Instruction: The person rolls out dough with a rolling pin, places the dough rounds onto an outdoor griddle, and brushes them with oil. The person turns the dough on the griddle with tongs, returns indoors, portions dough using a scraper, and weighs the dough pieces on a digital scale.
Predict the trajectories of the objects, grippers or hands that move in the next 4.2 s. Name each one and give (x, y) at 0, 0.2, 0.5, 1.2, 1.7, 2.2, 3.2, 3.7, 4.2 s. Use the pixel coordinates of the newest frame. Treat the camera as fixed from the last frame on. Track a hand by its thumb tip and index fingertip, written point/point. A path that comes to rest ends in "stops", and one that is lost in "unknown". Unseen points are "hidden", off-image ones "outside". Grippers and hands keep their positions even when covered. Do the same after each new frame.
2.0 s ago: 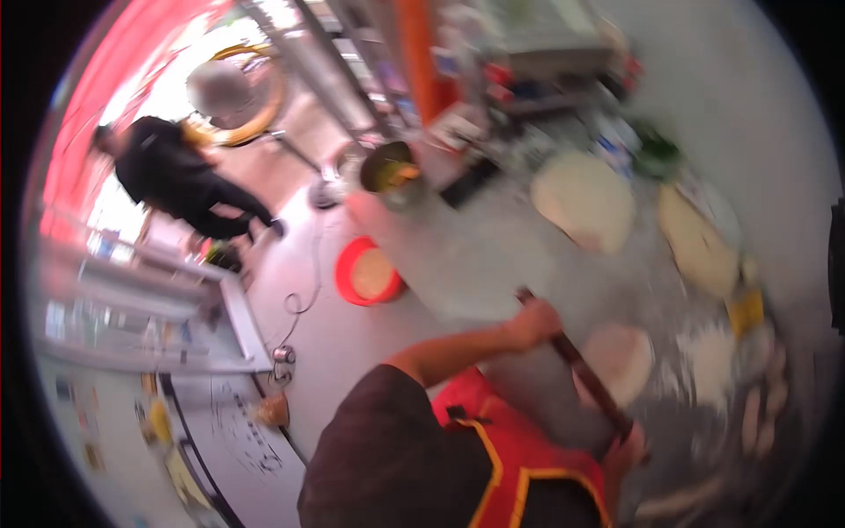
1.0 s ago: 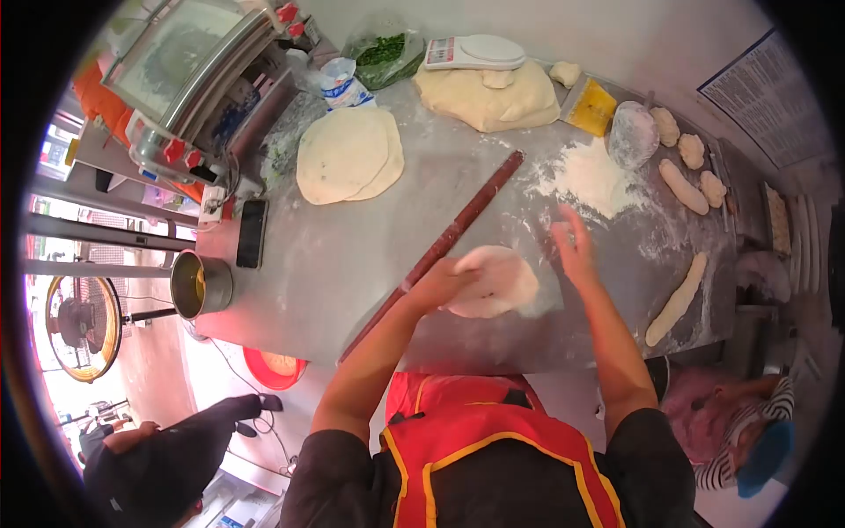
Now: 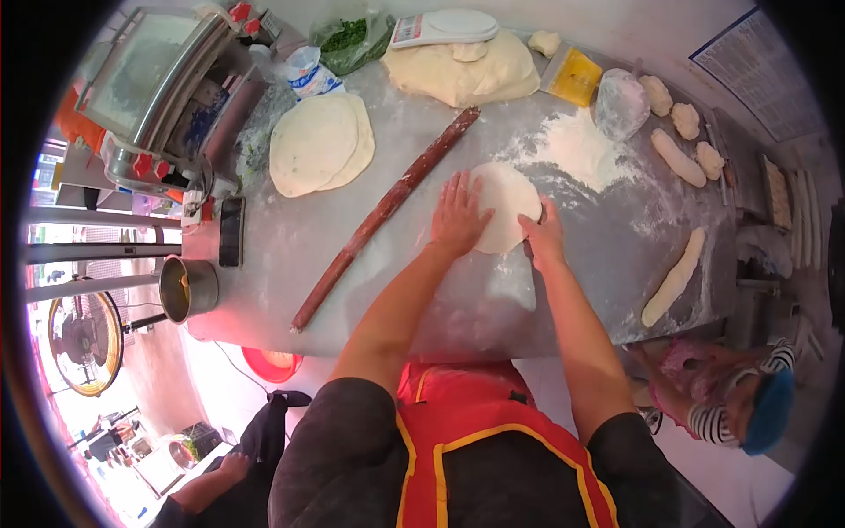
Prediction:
long wooden rolling pin: (383, 211) (383, 211) (360, 240) (381, 309) (329, 255) (361, 274) (554, 264) (589, 263) (525, 262)
flat dough round: (498, 207) (491, 251) (481, 256) (481, 222) stops
left hand: (491, 213)/(476, 176) (481, 266)/(460, 232) (365, 256)/(345, 238) (385, 332)/(377, 313) (352, 333)/(349, 304) (363, 336)/(362, 310) (560, 243)/(561, 205) (568, 233)/(570, 194) (508, 235)/(516, 197)
right hand: (520, 219)/(537, 201) (520, 246)/(534, 218) (472, 255)/(484, 220) (475, 247)/(477, 214) (466, 237)/(463, 203) (492, 251)/(488, 221) (550, 374)/(559, 367) (554, 379)/(561, 374) (515, 386)/(527, 385)

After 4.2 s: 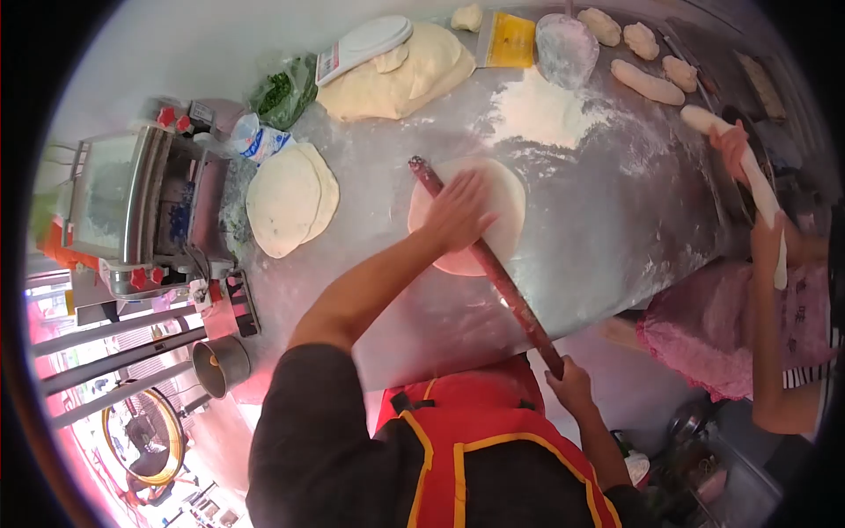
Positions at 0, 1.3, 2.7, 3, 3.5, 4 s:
long wooden rolling pin: (488, 263) (468, 274) (453, 293) (523, 228) (474, 247) (399, 285)
left hand: (490, 227)/(485, 186) (399, 288)/(395, 265) (381, 310)/(370, 285) (537, 189)/(530, 151) (432, 226)/(431, 194) (367, 337)/(353, 325)
right hand: (546, 373)/(559, 368) (560, 280)/(570, 262) (559, 291)/(559, 268) (586, 339)/(594, 319) (552, 346)/(557, 325) (475, 241)/(461, 205)

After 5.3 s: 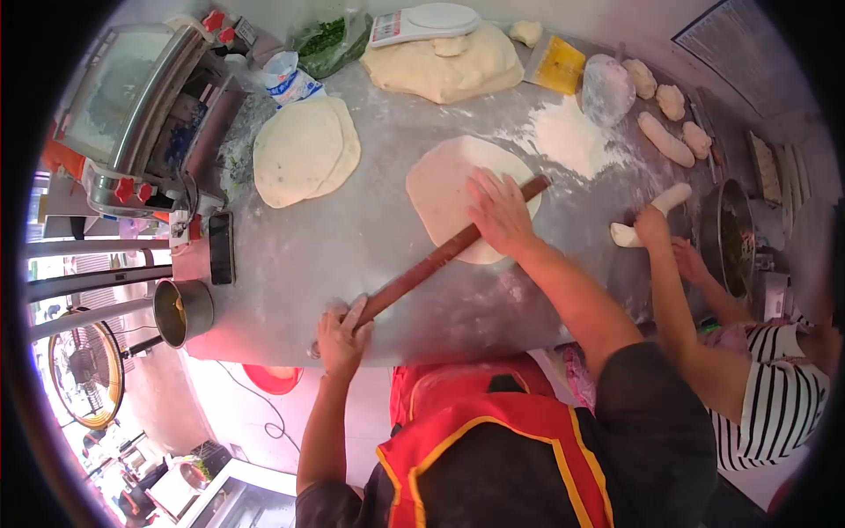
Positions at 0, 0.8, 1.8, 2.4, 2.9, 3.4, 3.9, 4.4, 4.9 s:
long wooden rolling pin: (432, 263) (543, 226) (244, 242) (228, 240) (228, 240) (228, 240) (228, 240) (228, 240) hidden
flat dough round: (470, 199) (470, 199) (488, 196) (281, 252) (308, 158) (309, 158) (252, 198) (273, 421) (328, 523)
left hand: (367, 324)/(363, 297) (584, 179)/(583, 148) (260, 257)/(236, 242) (290, 222)/(287, 208) (279, 186)/(255, 179) (293, 182)/(270, 173) (236, 198)/(245, 178) (241, 475)/(224, 458) outside
right hand: (473, 209)/(473, 181) (567, 347)/(581, 325) (523, 206)/(527, 207) (279, 300)/(272, 291) (346, 144)/(354, 140) (307, 134)/(321, 124) (246, 266)/(231, 250) (256, 447)/(221, 425) outside/(308, 525)

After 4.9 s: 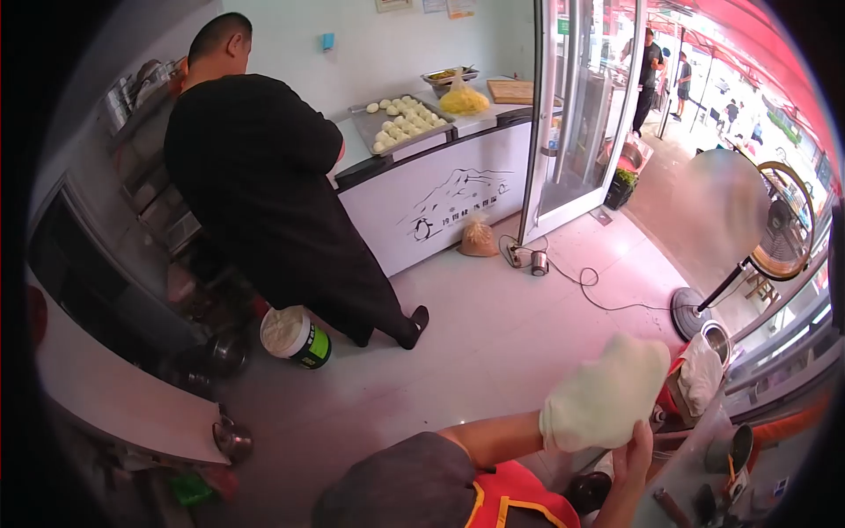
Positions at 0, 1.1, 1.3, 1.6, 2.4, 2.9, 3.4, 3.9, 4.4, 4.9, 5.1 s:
flat dough round: (606, 393) (628, 305) (621, 289) (599, 236) (641, 147) (664, 124) (680, 109) (675, 100) (677, 94) (666, 83) (660, 78)
metal oil pot: (730, 451) (729, 458) (728, 456) (732, 381) (693, 219) (700, 184) (710, 165) (702, 135) (696, 122) (676, 101) (671, 95)
orange-handled oil brush: (731, 463) (726, 473) (727, 471) (736, 392) (702, 221) (705, 184) (713, 165) (704, 135) (697, 121) (677, 100) (672, 95)
left hand: (630, 397)/(635, 386) (641, 294)/(641, 292) (635, 276)/(635, 273) (612, 225)/(612, 222) (647, 147)/(646, 145) (668, 126)/(668, 125) (683, 111)/(683, 110) (677, 102)/(677, 101) (679, 95)/(679, 94) (667, 84)/(667, 83) (662, 79)/(662, 78)
right hand: (644, 422)/(636, 402) (726, 468)/(720, 469) (724, 463)/(720, 464) (704, 365)/(701, 368) (702, 230)/(701, 231) (706, 193)/(705, 194) (714, 172)/(713, 171) (707, 140)/(706, 140) (700, 126)/(699, 126) (680, 103)/(679, 104) (675, 98)/(674, 98)

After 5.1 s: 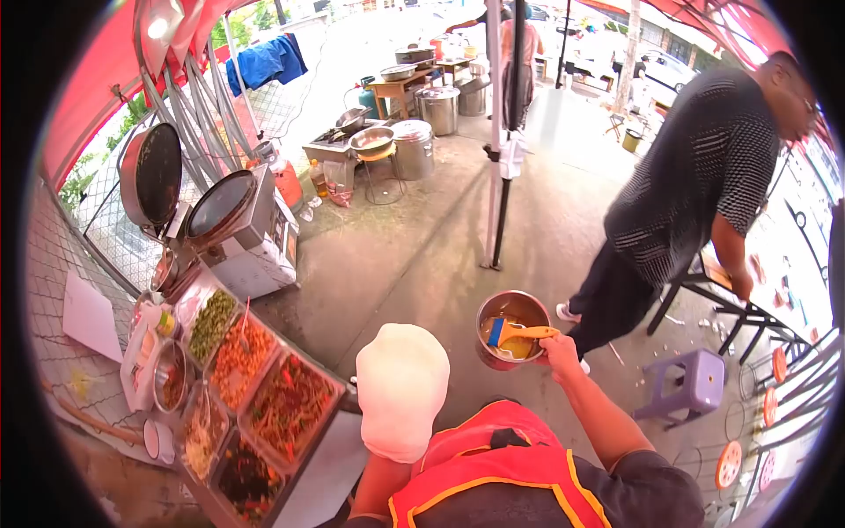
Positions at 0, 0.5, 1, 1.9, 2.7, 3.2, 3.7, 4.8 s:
flat dough round: (401, 389) (310, 238) (239, 222) (216, 216) (190, 203) (204, 202) (204, 203) (210, 221)
metal oil pot: (512, 330) (382, 207) (231, 194) (182, 269) stops
orange-handled oil brush: (519, 333) (387, 206) (235, 193) (185, 273) hidden hidden hidden hidden
left hand: (422, 367)/(418, 357) (312, 218)/(307, 216) (236, 210)/(232, 209) (211, 211)/(208, 214) (186, 208)/(184, 207) (211, 203)/(205, 205) stops
right hand: (540, 341)/(536, 339) (403, 203)/(399, 205) (243, 184)/(243, 186) (187, 268)/(190, 271) (196, 185)/(194, 191) (213, 189)/(209, 189) (213, 195)/(212, 196) (214, 199)/(210, 200)

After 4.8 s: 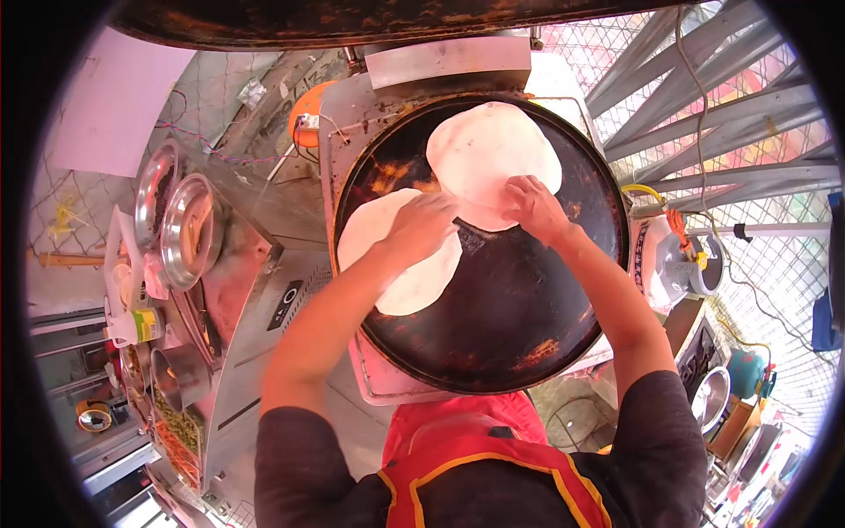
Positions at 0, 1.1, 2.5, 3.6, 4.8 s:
flat dough round: (494, 165) (504, 248) (502, 318) stops
flat dough round: hidden (498, 164) (441, 247) (462, 221) (571, 221)
left hand: (453, 229)/(458, 207) (470, 281)/(479, 273) (479, 207)/(481, 200) (464, 204)/(475, 183) (478, 172)/(463, 140)
right hand: (509, 209)/(507, 194) (553, 287)/(535, 281) (473, 269)/(451, 243) (571, 270)/(586, 240) (495, 177)/(504, 147)

